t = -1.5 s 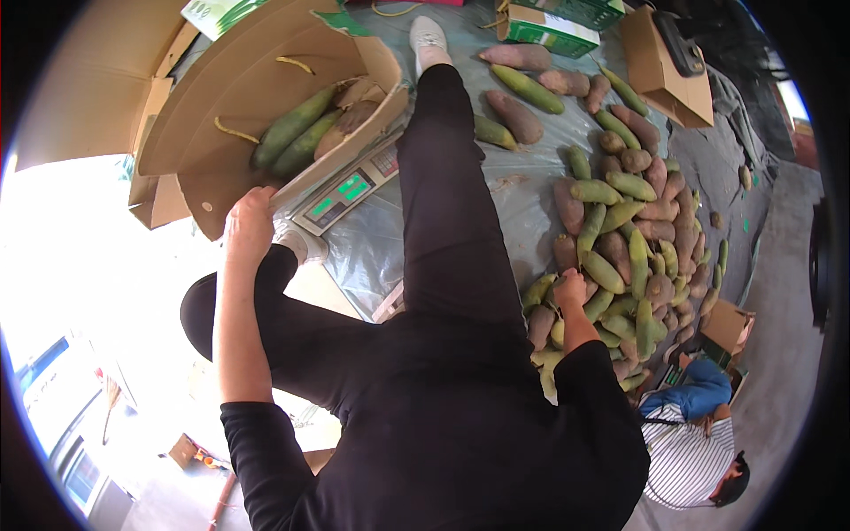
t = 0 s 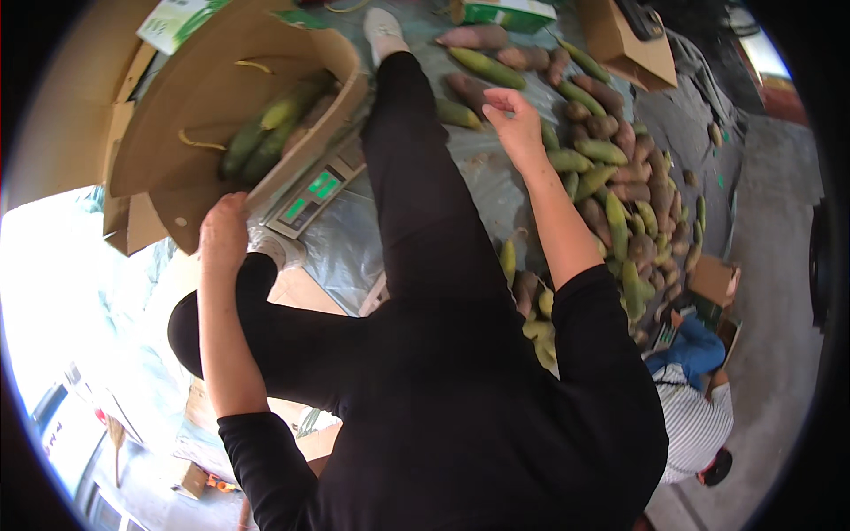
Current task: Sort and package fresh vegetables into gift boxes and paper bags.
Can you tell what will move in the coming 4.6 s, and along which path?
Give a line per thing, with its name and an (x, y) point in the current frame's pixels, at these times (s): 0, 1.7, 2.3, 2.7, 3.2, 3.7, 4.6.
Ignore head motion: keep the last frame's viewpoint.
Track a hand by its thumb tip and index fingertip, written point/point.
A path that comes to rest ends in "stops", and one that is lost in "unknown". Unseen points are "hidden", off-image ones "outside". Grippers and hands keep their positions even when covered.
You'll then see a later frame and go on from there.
green radish: hidden (532, 160) (251, 162) stops
plump green radish: hidden hidden hidden hidden hidden (550, 308) (495, 67)
left hand: (241, 214)/(245, 198) (241, 219)/(237, 215) (240, 222)/(238, 217) (235, 219)/(228, 203) (241, 218)/(228, 199) (245, 216)/(230, 202) (246, 216)/(237, 209)
right hand: (485, 110)/(487, 96) (564, 154)/(556, 161) (332, 60)/(323, 53) (507, 137)/(501, 132) (518, 275)/(526, 267) (540, 288)/(542, 292) (597, 68)/(580, 83)

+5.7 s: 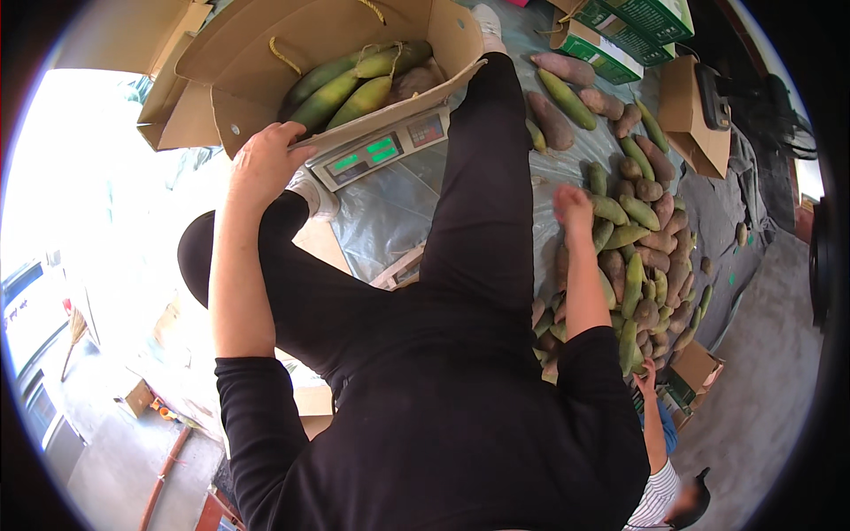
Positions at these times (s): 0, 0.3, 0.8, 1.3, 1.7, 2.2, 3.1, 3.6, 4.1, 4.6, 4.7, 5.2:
open cardboard gift box with green flap: (332, 69) (335, 70) (336, 65) (345, 58) (348, 51) (344, 50) (333, 47) (329, 57) stops
green radish with long root: (602, 235) (602, 235) (602, 235) (602, 235) (602, 234) (595, 236) (551, 121) (400, 45) stops
left hand: (309, 149)/(301, 132) (308, 149)/(300, 132) (308, 147)/(300, 130) (295, 148)/(289, 128) (291, 152)/(285, 130) (314, 154)/(307, 128) (316, 148)/(305, 124) (259, 104)/(250, 91) (232, 105)/(228, 91) (235, 136)/(235, 125) (235, 135)/(237, 122) (234, 124)/(235, 115)
right hand: (560, 191)/(557, 188) (541, 247)/(539, 245) (520, 254)/(518, 252) (527, 245)/(524, 243) (588, 237)/(601, 241) (576, 244)/(588, 250) (590, 110)/(557, 94) (485, 76)/(480, 62) (497, 25)/(499, 16) (468, 28)/(468, 14) (465, 29)/(464, 14) (448, 16)/(455, 2)

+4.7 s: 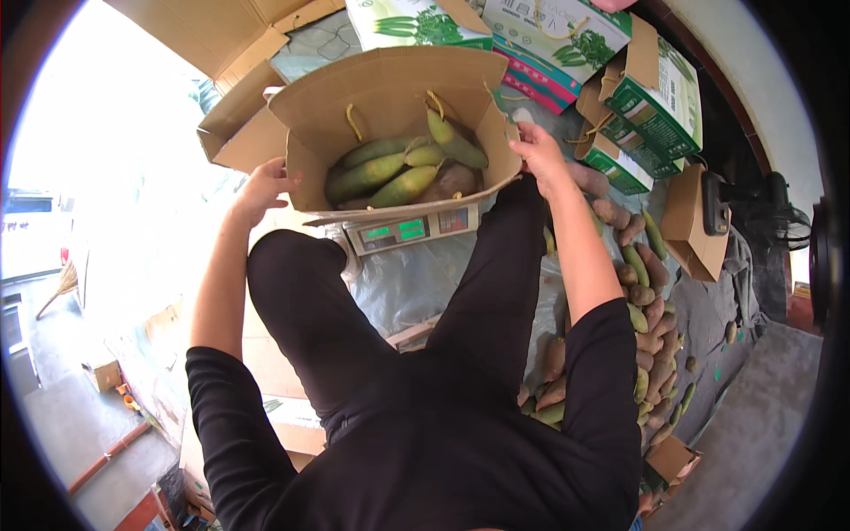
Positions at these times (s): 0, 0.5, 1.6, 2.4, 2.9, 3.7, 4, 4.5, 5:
open cardboard gift box with green flap: (396, 139) (391, 133) (256, 389) (269, 382) stops
gift box with yellow rope handles: (653, 86) (653, 86) (653, 86) (653, 86) (653, 86) (664, 100) (681, 127) (673, 159) (454, 110)
left hand: (300, 180)/(302, 168) (298, 168)/(300, 160) (218, 400)/(224, 409) (149, 306)/(144, 296) (336, 192)/(341, 171) (330, 187)/(333, 172) (331, 188)/(335, 174) (337, 189)/(340, 169) (366, 193)/(374, 137)
right hand: (512, 142)/(514, 126) (501, 127)/(508, 113) (277, 364)/(271, 349) (488, 147)/(486, 135) (603, 167)/(605, 156) (638, 117)/(643, 121) (722, 186)/(726, 190) (786, 200)/(783, 192) (631, 78)/(618, 65)

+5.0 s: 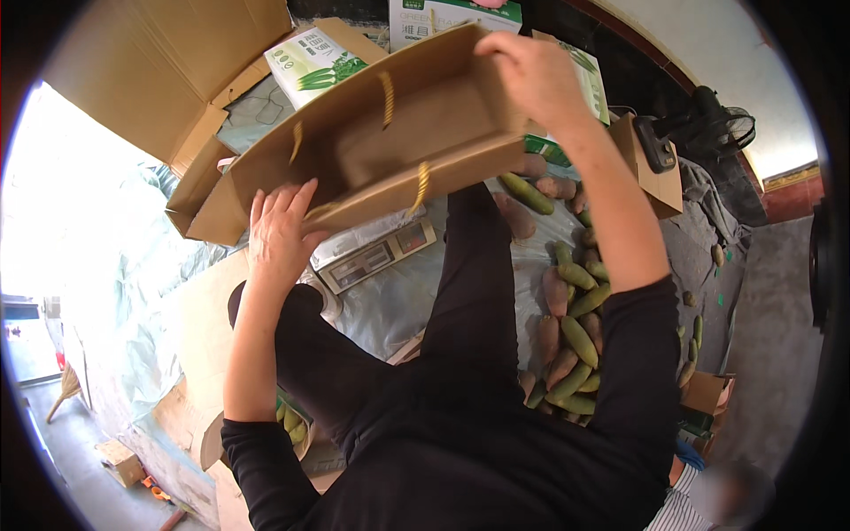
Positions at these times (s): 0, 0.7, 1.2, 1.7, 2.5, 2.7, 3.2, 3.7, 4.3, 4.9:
gift box with yellow rope handles: (379, 139) (338, 189) (344, 189) (347, 189) (344, 188) (349, 187) (347, 186) (339, 185) (352, 187) (364, 180)
long green radish: hidden hidden hidden (470, 338) (573, 195) (552, 107) (347, 196) hidden hidden (407, 174)
left hand: (318, 223)/(312, 175) (303, 240)/(304, 229) (313, 240)/(307, 231) (318, 247)/(311, 238) (325, 244)/(320, 234) (329, 242)/(323, 231) (327, 240)/(326, 216) (319, 234)/(310, 220) (323, 234)/(311, 222) (345, 229)/(339, 221)
right hand: (496, 56)/(483, 50) (538, 244)/(535, 236) (491, 378)/(496, 372) (476, 315)/(480, 323) (586, 200)/(608, 185) (589, 124)/(611, 105) (363, 176)/(377, 156) (518, 234)/(520, 227) (478, 383)/(488, 376) (493, 370)/(489, 370)

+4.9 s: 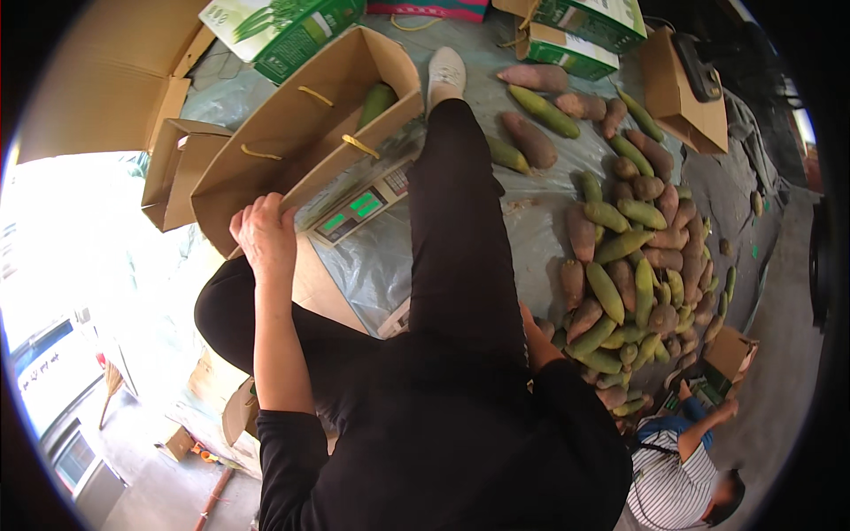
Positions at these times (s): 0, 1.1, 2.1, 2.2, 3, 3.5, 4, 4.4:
gift box with yellow rope handles: (308, 137) (289, 149) (285, 156) (285, 156) (287, 152) (252, 182) (269, 167) (305, 152)
brown sweet potato: (543, 329) hidden (530, 327) (530, 326) (549, 220) (260, 137) (241, 209) hidden
left hand: (290, 208)/(280, 202) (278, 218)/(270, 212) (264, 217)/(248, 204) (264, 217)/(249, 204) (281, 220)/(273, 216) (281, 222)/(272, 218) (273, 219)/(263, 214) (273, 212)/(255, 200)
right hand: (503, 309)/(499, 308) (292, 140)/(306, 108) (504, 334)/(497, 321) (503, 333)/(497, 321) (553, 246)/(563, 216) (325, 137)/(294, 91) (327, 129)/(316, 96) (522, 290)/(525, 278)

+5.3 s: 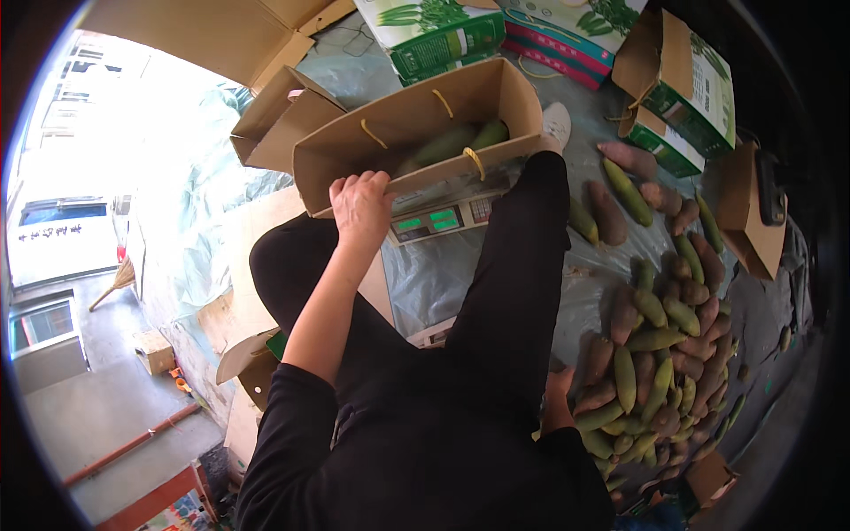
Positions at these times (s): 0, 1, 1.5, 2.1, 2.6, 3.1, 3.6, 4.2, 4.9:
gift box with yellow rope handles: (418, 139) (430, 138) (436, 138) (470, 139) (412, 139) (433, 137) (426, 136) (432, 140) (436, 139)
tapered green radish: hidden hidden hidden hidden hidden (567, 412) (666, 169) hidden hidden
right hand: (544, 372)/(567, 367) (468, 142)/(460, 107) (627, 201)/(627, 197) (641, 282)/(640, 277) (565, 363)/(567, 358) (567, 377)/(578, 362) (691, 216)/(721, 185) (570, 135)/(581, 114) (600, 243)/(610, 226)

